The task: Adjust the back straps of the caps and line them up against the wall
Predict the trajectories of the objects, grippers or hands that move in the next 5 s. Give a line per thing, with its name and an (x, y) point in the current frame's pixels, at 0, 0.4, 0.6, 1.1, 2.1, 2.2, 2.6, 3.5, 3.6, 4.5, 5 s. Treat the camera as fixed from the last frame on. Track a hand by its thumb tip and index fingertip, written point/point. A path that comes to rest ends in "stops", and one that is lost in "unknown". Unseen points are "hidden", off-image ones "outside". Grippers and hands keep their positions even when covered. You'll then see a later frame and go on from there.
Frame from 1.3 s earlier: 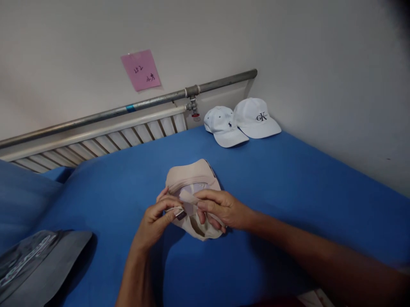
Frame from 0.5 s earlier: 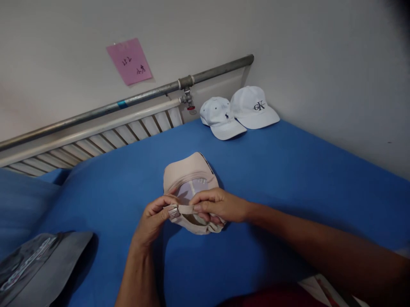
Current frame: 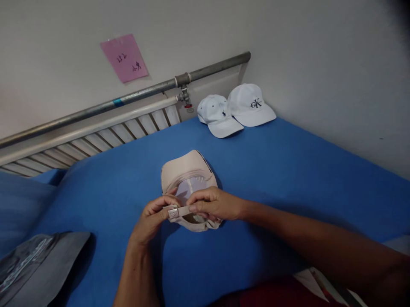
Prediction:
left hand: (174, 207)/(178, 211) (174, 207)/(177, 209) (175, 204)/(178, 206) (178, 206)/(180, 207) (179, 203)/(178, 202) (179, 204)/(179, 203) (181, 205)/(182, 204) (186, 209)/(185, 207) (184, 209)/(183, 206) (189, 211)/(187, 208) (187, 212)/(184, 210)
right hand: (189, 208)/(188, 212) (188, 205)/(187, 209) (189, 203)/(188, 208) (186, 206)/(186, 207) (188, 206)/(188, 201) (190, 206)/(190, 199) (190, 208)/(190, 201) (194, 213)/(191, 206) (194, 211)/(191, 205) (192, 214)/(192, 208) (192, 217)/(191, 207)

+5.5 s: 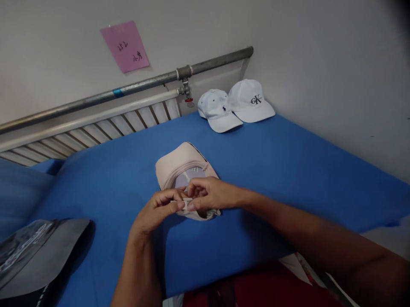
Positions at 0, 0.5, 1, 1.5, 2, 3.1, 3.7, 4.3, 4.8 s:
beige baseball cap: (186, 177) (185, 177) (187, 178) (185, 177) (187, 183) stops
left hand: (184, 202)/(181, 210) (185, 200)/(182, 206) (184, 200)/(181, 206) (186, 193)/(184, 201) (192, 204)/(189, 204) (185, 190)/(182, 182) (188, 192)/(184, 182) stops
right hand: (188, 208)/(191, 199) (189, 204)/(195, 202) (188, 201)/(196, 200) (190, 198)/(185, 192) (198, 195)/(197, 194) (194, 185)/(194, 190) (193, 191)/(190, 186) (197, 190)/(197, 194) (194, 190)/(194, 193)

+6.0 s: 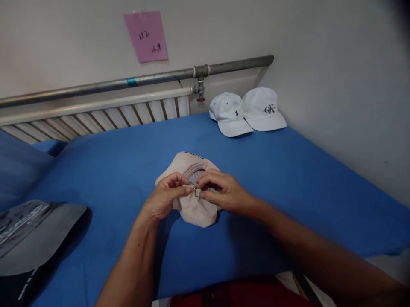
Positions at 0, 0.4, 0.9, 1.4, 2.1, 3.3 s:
beige baseball cap: (191, 184) (193, 185) (193, 185) (194, 185) (195, 187) (186, 217)
left hand: (193, 188)/(187, 185) (197, 192)/(190, 188) (197, 192)/(190, 189) (192, 204)/(191, 191) (191, 201)/(191, 211) (141, 245)/(152, 243)
right hand: (202, 192)/(199, 191) (200, 193)/(200, 188) (202, 192)/(199, 191) (211, 195)/(204, 195) (217, 195)/(212, 192) (218, 178)/(203, 166)

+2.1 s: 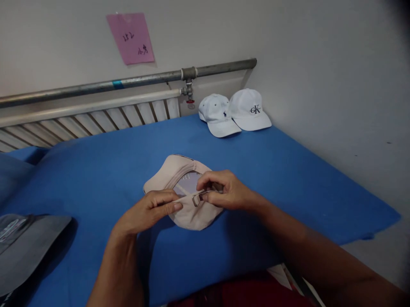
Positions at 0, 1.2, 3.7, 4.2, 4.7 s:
beige baseball cap: (184, 189) (174, 221) (162, 216) (159, 213) (169, 194)
left hand: (181, 204)/(182, 214) (125, 254)/(137, 251) unknown
right hand: (206, 196)/(201, 194) (208, 179)/(192, 167) (194, 193)/(195, 195) (194, 192)/(191, 193) (198, 180)/(194, 180)

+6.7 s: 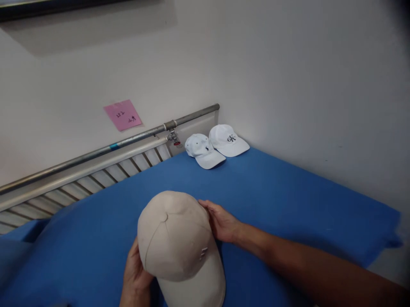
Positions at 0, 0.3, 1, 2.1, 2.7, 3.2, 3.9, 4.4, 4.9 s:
beige baseball cap: (179, 244) (160, 239) (162, 208) (174, 161) (178, 164) stops
gray baseball cap: outside outside outside outside outside outside outside outside (31, 276)
left hand: (149, 234)/(153, 218) (128, 235)/(130, 220) (139, 228)/(146, 223) (166, 210)/(172, 211) (164, 211)/(171, 212) (165, 211)/(170, 212) (103, 255)/(106, 253) outside (101, 256)/(100, 259)
right hand: (198, 201)/(193, 207) (193, 221)/(190, 220) (192, 213)/(192, 207) (186, 165)/(185, 166) (191, 173)/(193, 168) (192, 180)/(192, 174) (173, 220)/(174, 220) (177, 220)/(176, 221) (178, 217)/(177, 217)

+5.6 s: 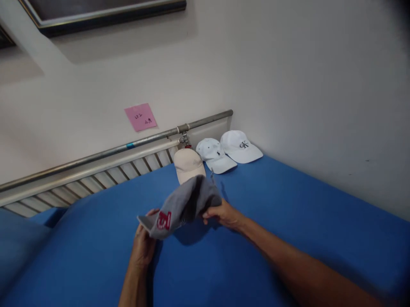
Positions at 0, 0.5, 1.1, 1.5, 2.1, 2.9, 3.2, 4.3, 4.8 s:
gray baseball cap: (181, 207) (184, 225) (180, 233) (182, 233) (185, 233) stops
left hand: (154, 218)/(154, 213) (162, 220)/(164, 216) (150, 232)/(149, 232) (165, 243)/(162, 234) (171, 244)/(172, 241) (173, 243)/(174, 242) (174, 242)/(175, 242) (176, 244)/(175, 243) (179, 245)/(181, 245)
right hand: (204, 214)/(202, 210) (193, 228)/(188, 229) (201, 251)/(196, 256) (202, 289)/(192, 285) (185, 252)/(183, 251) (185, 239)/(185, 240) (185, 235)/(187, 236) (187, 235)/(190, 237) (187, 245)/(189, 245)

